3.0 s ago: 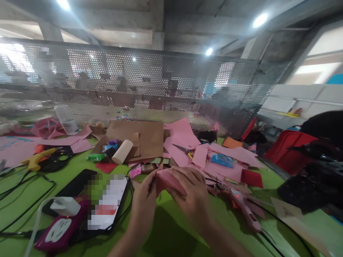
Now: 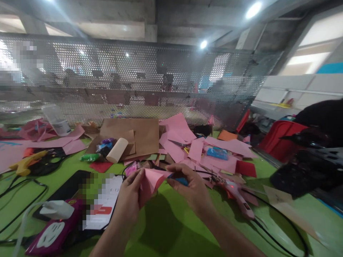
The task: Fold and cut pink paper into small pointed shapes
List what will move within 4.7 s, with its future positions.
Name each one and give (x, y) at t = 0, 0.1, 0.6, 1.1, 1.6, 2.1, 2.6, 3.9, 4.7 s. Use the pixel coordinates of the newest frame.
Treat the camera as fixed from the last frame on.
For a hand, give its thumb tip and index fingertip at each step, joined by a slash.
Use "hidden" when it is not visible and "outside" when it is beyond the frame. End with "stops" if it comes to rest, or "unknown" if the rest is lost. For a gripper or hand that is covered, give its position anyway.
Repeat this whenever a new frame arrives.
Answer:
folded pink paper: (152, 182) (153, 183) (152, 180) (160, 186) (162, 185) (172, 209) (164, 192) (156, 184) (160, 193)
left hand: (146, 169)/(145, 169) (148, 170)/(147, 170) (145, 168)/(146, 170) (154, 174)/(155, 176) (155, 174)/(158, 175) (168, 187)/(171, 192) (159, 180)/(162, 182) (150, 172)/(151, 172) (158, 178)/(157, 182)
right hand: (168, 179)/(168, 170) (170, 178)/(169, 173) (180, 167)/(175, 165) (163, 181)/(164, 180) (170, 175)/(169, 179) (170, 185)/(167, 186) (164, 186)/(163, 182) (176, 173)/(168, 170) (176, 180)/(177, 178)

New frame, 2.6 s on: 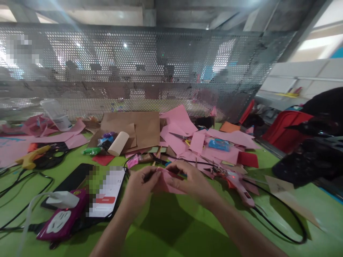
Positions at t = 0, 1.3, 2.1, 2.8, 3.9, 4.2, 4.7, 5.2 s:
folded pink paper: (166, 183) (157, 175) (161, 184) (161, 185) (163, 181) (169, 184) (164, 175) (160, 173)
left hand: (161, 171)/(164, 173) (152, 164)/(152, 164) (160, 169)/(158, 173) (162, 172)/(164, 171) (161, 174)/(162, 182) (162, 188)/(166, 190) (158, 173)/(156, 169) (160, 171)/(161, 178)
right hand: (165, 177)/(164, 173) (177, 165)/(170, 161) (177, 171)/(178, 169) (168, 173)/(170, 175) (167, 174)/(166, 170) (168, 173)/(168, 175) (172, 167)/(176, 169) (171, 168)/(174, 172)

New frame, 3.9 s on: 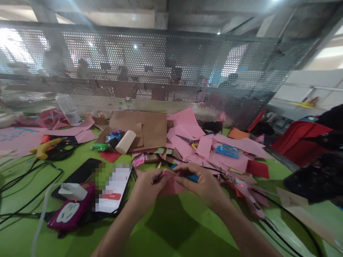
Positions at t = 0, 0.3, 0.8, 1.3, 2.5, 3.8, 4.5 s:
folded pink paper: (170, 183) (175, 187) (171, 178) (168, 175) (177, 195) (163, 169) (170, 188)
left hand: (168, 176)/(169, 184) (168, 190)/(172, 193) (166, 175)/(163, 170) (167, 173)/(167, 180) (172, 188)/(167, 197) (167, 170)/(162, 168) (168, 177)/(171, 177)
right hand: (175, 177)/(174, 172) (176, 176)/(175, 178) (180, 171)/(183, 173) (180, 171)/(182, 176) (178, 173)/(179, 176) (173, 174)/(174, 178) (178, 181)/(173, 181)

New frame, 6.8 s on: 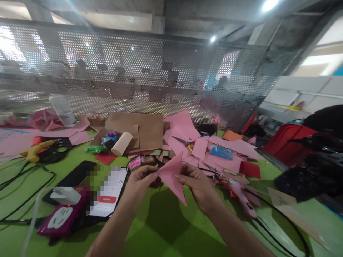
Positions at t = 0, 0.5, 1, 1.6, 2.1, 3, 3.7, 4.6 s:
folded pink paper: (173, 176) (174, 183) (172, 185) (168, 170) (168, 169) (165, 179) (166, 174) (161, 170)
left hand: (160, 173)/(160, 172) (159, 173)/(159, 171) (164, 171)/(163, 179) (158, 166)/(161, 169) (159, 172)/(163, 159) (159, 167)/(160, 168) (172, 178)/(172, 179) (161, 167)/(162, 165)
right hand: (174, 175)/(173, 169) (176, 177)/(175, 174) (178, 178)/(171, 177) (169, 175)/(171, 175) (172, 176)/(174, 176) (171, 176)/(171, 178) (173, 173)/(172, 175) (173, 176)/(169, 169)

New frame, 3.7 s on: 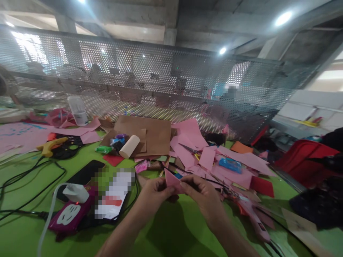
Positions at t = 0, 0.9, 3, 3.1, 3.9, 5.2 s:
folded pink paper: (174, 183) (169, 178) (168, 176) (168, 176) (172, 199) (176, 213)
left hand: (180, 188)/(179, 188) (169, 175)/(170, 173) (167, 170)/(169, 172) (168, 169)/(170, 172) (173, 184)/(171, 195) (183, 196)/(188, 201)
right hand: (181, 183)/(179, 185) (182, 185)/(177, 178) unknown

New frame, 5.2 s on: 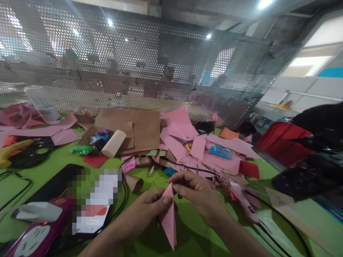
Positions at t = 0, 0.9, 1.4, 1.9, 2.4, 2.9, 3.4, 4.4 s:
folded pink paper: (169, 216) (166, 214) (165, 195) (166, 187) (171, 187) (168, 174) (164, 180) (165, 178)
left hand: (175, 195)/(181, 199) (170, 198)/(166, 208) (165, 191)/(163, 198) (167, 190)/(169, 195) (166, 189)/(162, 203) (160, 177)/(155, 191) (162, 181)/(159, 192) (162, 182)/(160, 191)
right hand: (173, 186)/(170, 183) (168, 187)/(171, 189) (171, 183)/(174, 185) (172, 182)/(173, 185) (170, 179)/(173, 185) (175, 175)/(181, 186) (174, 178)/(177, 188) (177, 179)/(182, 188)

